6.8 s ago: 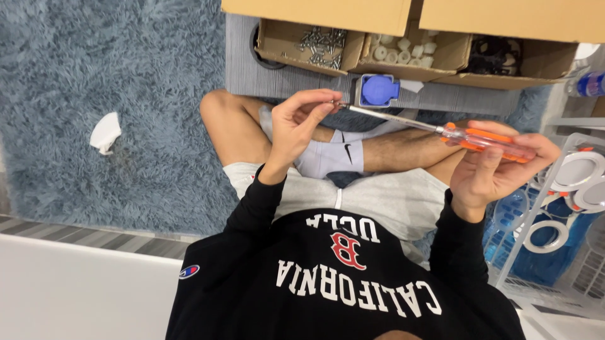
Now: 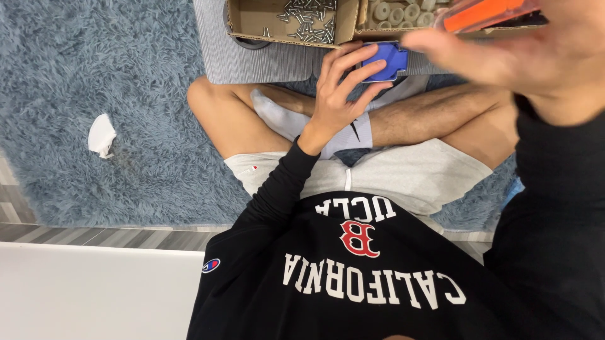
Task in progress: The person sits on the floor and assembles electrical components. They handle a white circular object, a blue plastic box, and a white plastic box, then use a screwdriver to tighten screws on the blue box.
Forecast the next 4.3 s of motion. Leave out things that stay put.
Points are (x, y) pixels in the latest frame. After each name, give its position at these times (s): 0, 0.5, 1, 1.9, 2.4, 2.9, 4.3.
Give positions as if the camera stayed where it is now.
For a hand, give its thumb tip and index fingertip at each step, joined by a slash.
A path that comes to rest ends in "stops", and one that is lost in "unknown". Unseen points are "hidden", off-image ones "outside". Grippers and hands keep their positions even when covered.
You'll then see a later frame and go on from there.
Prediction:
orange-handled screwdriver: hidden hidden (502, 14) (380, 17) (453, 47) (473, 87) (506, 90)
small silver screw: hidden hidden hidden hidden (312, 2) (325, 68) (387, 99)
left hand: (390, 81)/(381, 63) (390, 81)/(382, 64) (393, 78)/(385, 62) (393, 77)/(387, 59) (350, 91)/(340, 73) (326, 79)/(326, 56) (384, 104)/(382, 70)

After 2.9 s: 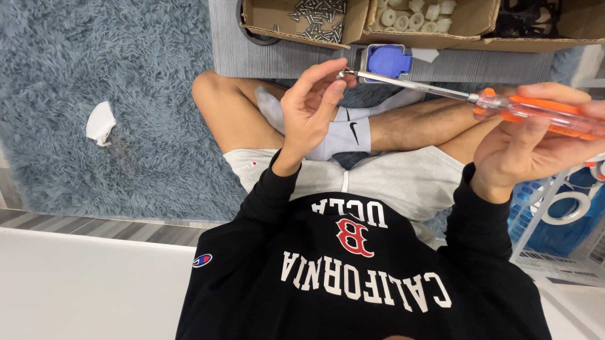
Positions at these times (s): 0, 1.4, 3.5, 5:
orange-handled screwdriver: (482, 100) (512, 105) (482, 90) (482, 97)
small silver screw: (342, 73) (397, 108) hidden hidden
left hand: (342, 83)/(344, 62) (394, 112)/(395, 79) (394, 90)/(395, 74) (398, 92)/(399, 77)
right hand: (545, 117)/(580, 103) (569, 113)/(554, 75) (484, 131)/(536, 35) (484, 97)/(499, 78)

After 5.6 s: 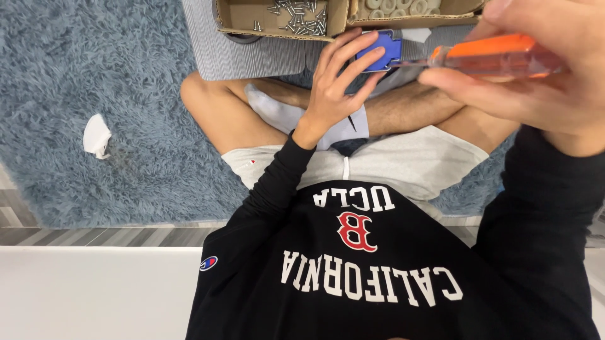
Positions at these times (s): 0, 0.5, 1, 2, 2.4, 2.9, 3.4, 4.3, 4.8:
orange-handled screwdriver: (468, 59) (462, 65) (456, 72) (445, 68) (387, 34) (441, 54) (438, 103) (424, 109) (415, 115)
small silver screw: hidden hidden hidden hidden hidden (292, 26) (310, 95) (297, 97) (305, 108)
left hand: (382, 66)/(381, 50) (383, 68)/(383, 52) (382, 68)/(382, 51) (395, 80)/(400, 65) (390, 105)/(386, 91) (305, 99)/(298, 80) (307, 98)/(307, 90) (292, 95)/(293, 92) (300, 109)/(300, 109)
right hand: (425, 91)/(479, 29) (466, 84)/(474, 11) (441, 129)/(461, 44) (474, 78)/(530, 36) (373, 39)/(405, 34) (497, 63)/(534, 49) (492, 108)/(519, 97) (469, 118)/(498, 105) (458, 122)/(495, 101)

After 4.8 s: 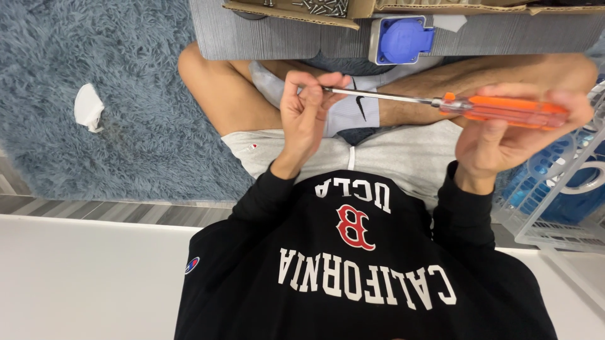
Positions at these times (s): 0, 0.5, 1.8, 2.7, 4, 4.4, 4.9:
orange-handled screwdriver: (449, 104) (381, 114) (394, 52) (407, 66) (398, 96) stops
left hand: (317, 87)/(317, 87) (378, 122)/(381, 97) (388, 68)/(414, 52) (365, 95)/(433, 87) (430, 107)/(440, 87) (414, 144)/(430, 84) (416, 126)/(439, 75)
right hand: (499, 117)/(548, 96) (364, 130)/(388, 99) (378, 59)/(409, 37) (393, 49)/(407, 40) (372, 78)/(400, 38) (386, 53)/(407, 40) (390, 49)/(406, 37)

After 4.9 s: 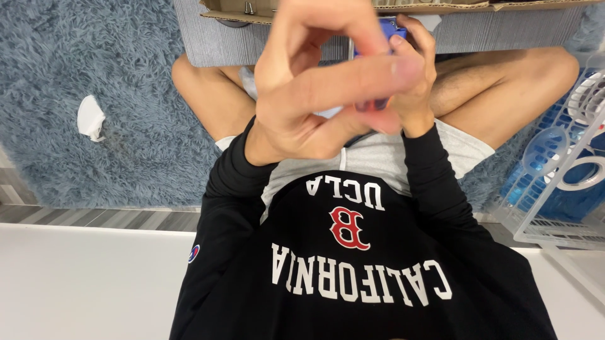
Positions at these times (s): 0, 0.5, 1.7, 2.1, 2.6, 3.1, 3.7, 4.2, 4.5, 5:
orange-handled screwdriver: (373, 85) (371, 84) (372, 70) (381, 72) (387, 71) (379, 61) (376, 59) (369, 21) (371, 25) (379, 22)
left hand: (393, 115)/(410, 66) (342, 90)/(400, 43) (356, 77)/(416, 69) (375, 65)/(418, 57) (397, 145)/(436, 59) (392, 53)/(420, 14) (370, 64)/(432, 15) (407, 30)/outside (409, 53)/outside (386, 29)/outside
right hand: (382, 51)/(396, 39) (367, 83)/(409, 31) (368, 66)/(392, 36) (377, 62)/(392, 28) (394, 50)/(389, 24) (380, 53)/(397, 45) (373, 42)/(391, 29) (366, 33)/(389, 12) (369, 31)/(396, 0) (370, 33)/(389, 18)

